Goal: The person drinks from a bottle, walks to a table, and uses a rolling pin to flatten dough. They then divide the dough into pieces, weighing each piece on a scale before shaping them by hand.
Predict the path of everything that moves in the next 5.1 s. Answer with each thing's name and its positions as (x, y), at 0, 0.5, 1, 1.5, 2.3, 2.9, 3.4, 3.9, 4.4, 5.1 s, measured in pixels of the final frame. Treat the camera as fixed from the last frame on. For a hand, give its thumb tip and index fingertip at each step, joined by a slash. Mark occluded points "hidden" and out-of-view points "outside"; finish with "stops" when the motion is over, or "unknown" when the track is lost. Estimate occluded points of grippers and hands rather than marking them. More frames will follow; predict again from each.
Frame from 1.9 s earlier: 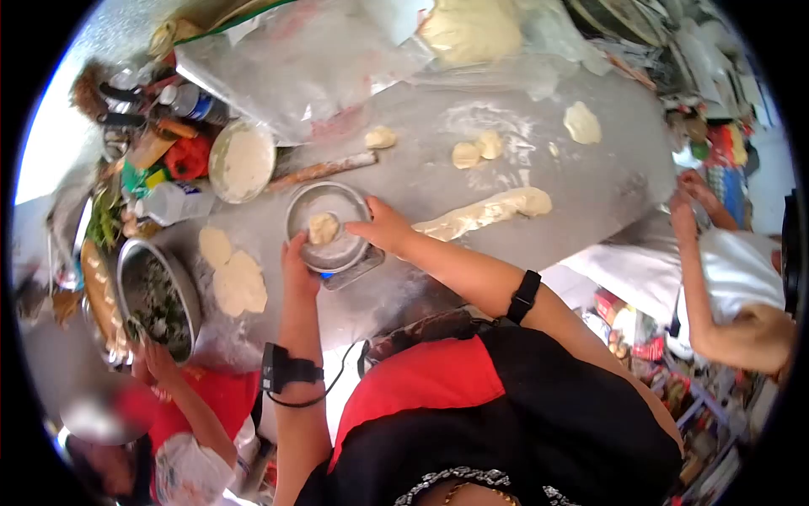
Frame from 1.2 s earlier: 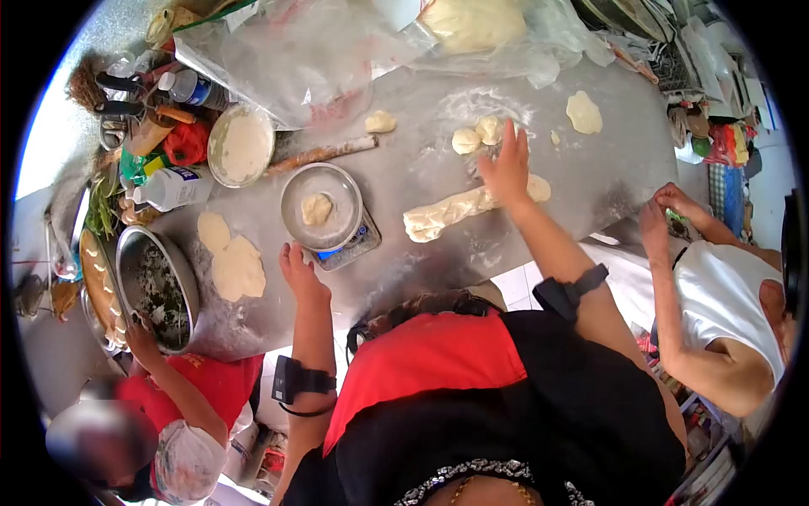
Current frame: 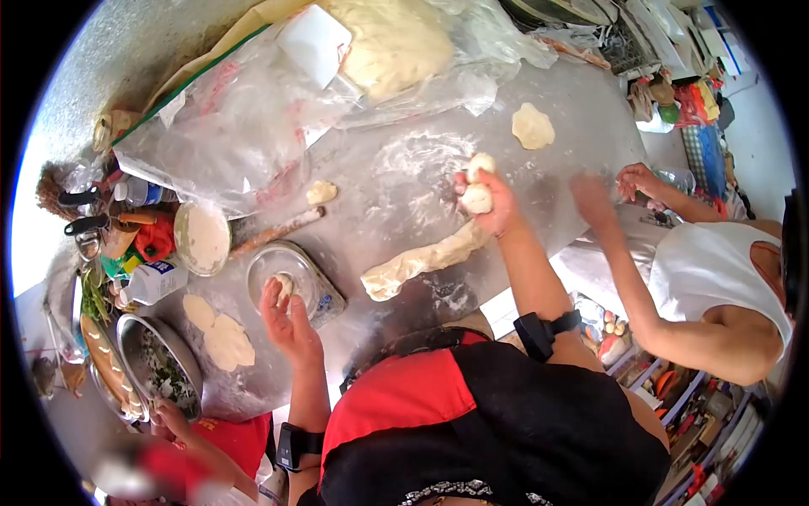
round steel dish: (283, 280) (283, 280) (283, 280) (283, 280) (283, 280) (283, 280) (283, 280) (283, 280) (283, 280) (299, 298)
digital kitchen scale: (321, 296) (321, 296) (321, 296) (321, 296) (311, 317) stops
small dough lump: (321, 192) (350, 194) (390, 198) (367, 314) (341, 340) (341, 340) (348, 348) (344, 361) stops
flat dough wrapper: (532, 126) (532, 126) (508, 122) (476, 128) (343, 319) (349, 351) (358, 347) (352, 359) stops
round dough ball: (477, 199) (570, 149) (568, 143) stops
round dough ball: (480, 167) (582, 136) (576, 130) stops
left hand: (297, 299)/(276, 282) (336, 198)/(325, 182) (381, 178)/(403, 178) (374, 307)/(375, 305) (273, 313)/(276, 318) (333, 351)/(322, 335) (347, 357)/(343, 339) (343, 369)/(339, 352) (283, 333)/(275, 321) (281, 311)/(272, 296)
right hand: (485, 166)/(474, 160) (584, 133)/(575, 132) (517, 126)/(535, 125) (474, 134)/(483, 131) (348, 305)/(342, 285) (364, 324)/(357, 314) (382, 317)/(379, 306) (377, 307)/(376, 296) (327, 368)/(329, 365) (305, 308)/(306, 299)

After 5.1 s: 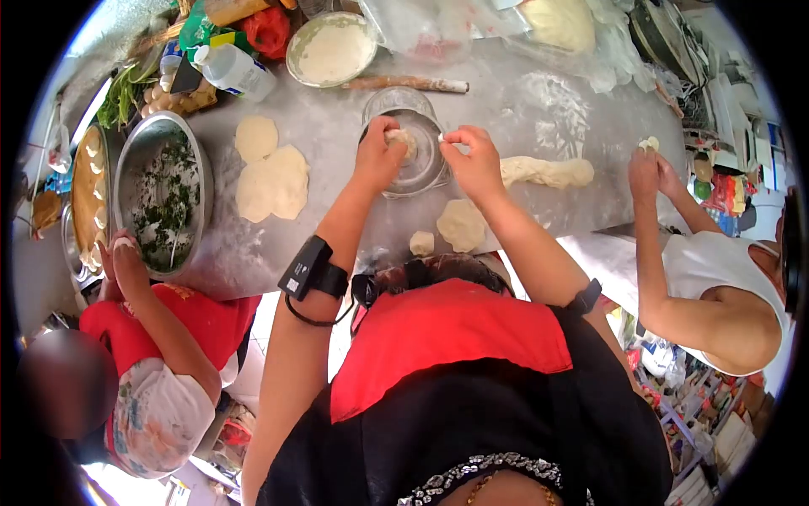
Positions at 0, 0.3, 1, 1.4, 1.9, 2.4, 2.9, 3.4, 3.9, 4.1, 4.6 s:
round steel dish: (407, 153) (408, 167) (397, 112) stops
dough piece: (401, 142) (418, 159) (393, 158) (373, 147) (444, 179) (459, 169) (410, 162) (381, 151) (379, 117) stops
left hand: (400, 146)/(397, 128) (414, 170)/(421, 152) (376, 125)/(397, 119) (399, 127)/(403, 122) (437, 130)/(434, 107) (432, 159)/(428, 153) (405, 167)/(402, 148) (364, 141)/(372, 129) (336, 114)/(339, 109) (332, 70)/(329, 63) (353, 59)/(350, 46)
right hand: (441, 148)/(443, 142) (437, 158)/(437, 155) (400, 161)/(405, 163) (434, 129)/(422, 126) (461, 153)/(442, 146) (473, 164)/(459, 154) (450, 163)/(435, 150) (464, 182)/(465, 165) (476, 197)/(478, 181) (475, 202)/(476, 187) (515, 226)/(518, 212)

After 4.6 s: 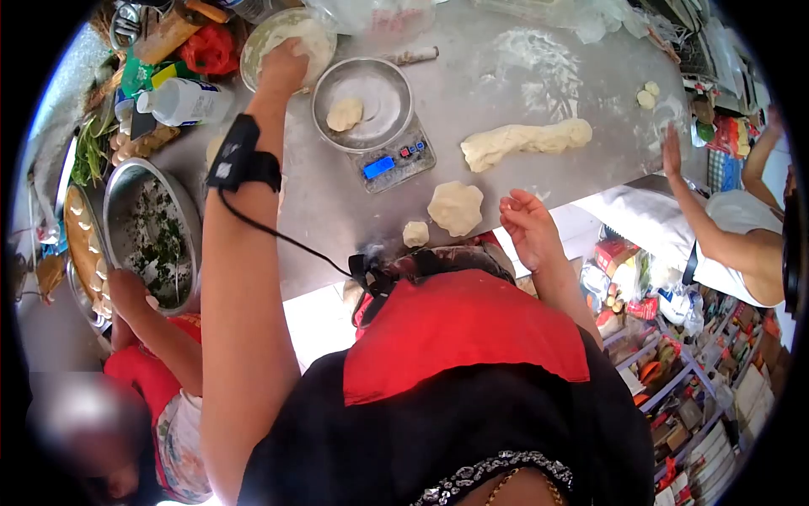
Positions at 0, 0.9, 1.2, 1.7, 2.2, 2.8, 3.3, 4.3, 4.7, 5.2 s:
dough piece: (344, 114) (347, 114) (365, 124) (408, 164) (352, 111) (352, 111) (352, 111) (383, 94) (505, 147) (510, 158)
left hand: (306, 55)/(300, 41) (332, 126)/(342, 93) (362, 141)/(359, 112) (423, 186)/(423, 136) (322, 102)/(322, 86) (302, 123)/(300, 111) (318, 116)/(315, 100) (390, 102)/(380, 83) (528, 158)/(520, 134) (534, 171)/(530, 146)
right hand: (510, 208)/(512, 192) (483, 196)/(479, 186) (464, 184)/(460, 174) (429, 171)/(430, 165) (497, 182)/(495, 176) (492, 195)/(492, 183) (498, 195)/(494, 185) (527, 165)/(520, 157) (540, 152)/(530, 156) (543, 159)/(541, 173)

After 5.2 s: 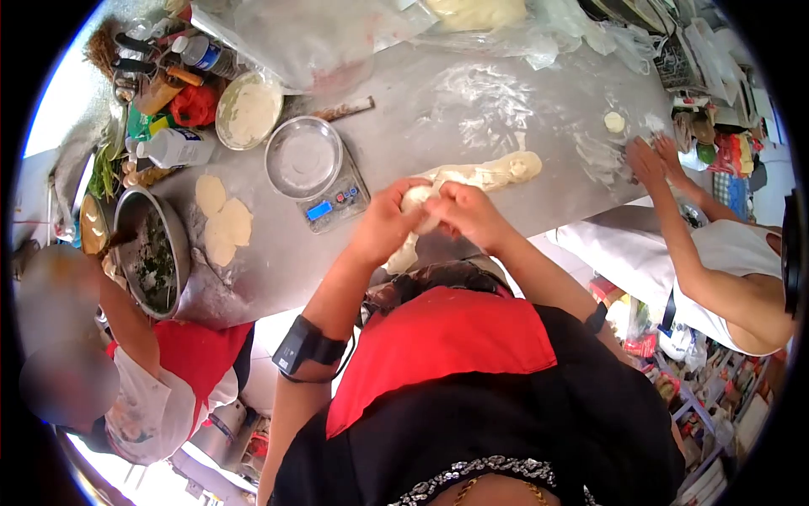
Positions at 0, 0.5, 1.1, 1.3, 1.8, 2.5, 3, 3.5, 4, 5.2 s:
dough piece: (417, 200) (578, 61) stops
small dough lump: (355, 270) (355, 270) (355, 270) (354, 270) (288, 180) (292, 177) (292, 177) (292, 177) (292, 177) (308, 209)
left hand: (426, 212)/(429, 187) (349, 193)/(347, 181) (331, 250)/(323, 238) (351, 274)/(344, 254) (285, 204)/(278, 181) (310, 266)/(298, 249) (304, 277)/(299, 276) (306, 276)/(301, 272) (306, 278)/(298, 272) (320, 195)/(310, 158)
right hand: (430, 200)/(436, 213) (537, 126)/(540, 134) (441, 155)/(436, 151) (415, 193)/(408, 193) (372, 224)/(369, 218) (325, 230)/(306, 231) (318, 236)/(297, 243) (313, 239)/(295, 246) (308, 269)/(307, 270) (352, 217)/(351, 223)

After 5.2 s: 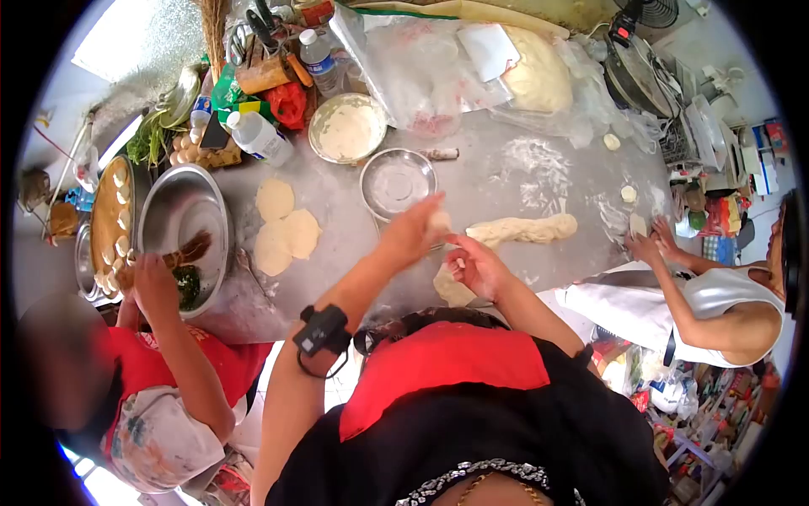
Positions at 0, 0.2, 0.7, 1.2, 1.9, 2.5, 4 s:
round steel dish: (398, 185) (398, 185) (398, 185) (398, 185) (398, 185) (398, 185) (412, 224)
digital kitchen scale: (394, 226) (394, 226) (394, 226) (394, 226) (394, 226) (408, 233) (416, 273)
small dough lump: (437, 223) (473, 224) (623, 140) stops
flat dough wrapper: (453, 286) (453, 286) (453, 286) (443, 279) (436, 289) (387, 311) (408, 224)
left hand: (430, 218)/(428, 184) (426, 247)/(411, 211) (411, 279)/(404, 261) (425, 275)/(424, 270) (431, 282)/(442, 271) (364, 301)/(385, 287) (343, 291)/(350, 287)
right hand: (460, 241)/(456, 247) (493, 211)/(488, 221) (524, 242)/(521, 245) (451, 292)/(457, 289) (458, 270)/(460, 266) (432, 226)/(440, 224) (458, 273)/(460, 277)

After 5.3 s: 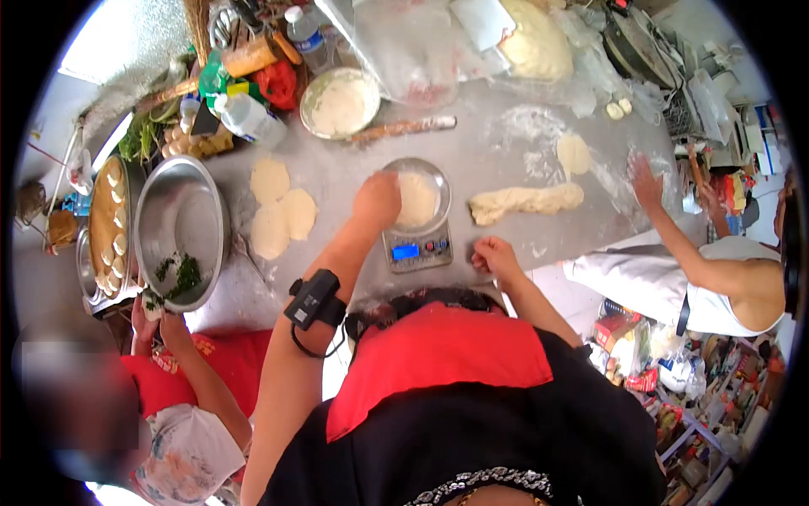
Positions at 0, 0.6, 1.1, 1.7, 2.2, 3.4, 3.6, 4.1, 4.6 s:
left hand: (398, 191)/(394, 183) (409, 198)/(405, 188) (419, 215)/(422, 201) (418, 200)/(414, 185) (364, 203)/(358, 190) (381, 198)/(376, 184) (376, 201)/(371, 189) (365, 217)/(359, 205) (361, 222)/(357, 211)
right hand: (475, 243)/(475, 247) (452, 211)/(451, 212) (429, 206)/(432, 202) (454, 202)/(449, 197) (473, 235)/(475, 239) (417, 219)/(418, 216) (410, 214)/(413, 212) (408, 212)/(410, 214) (481, 237)/(475, 239)

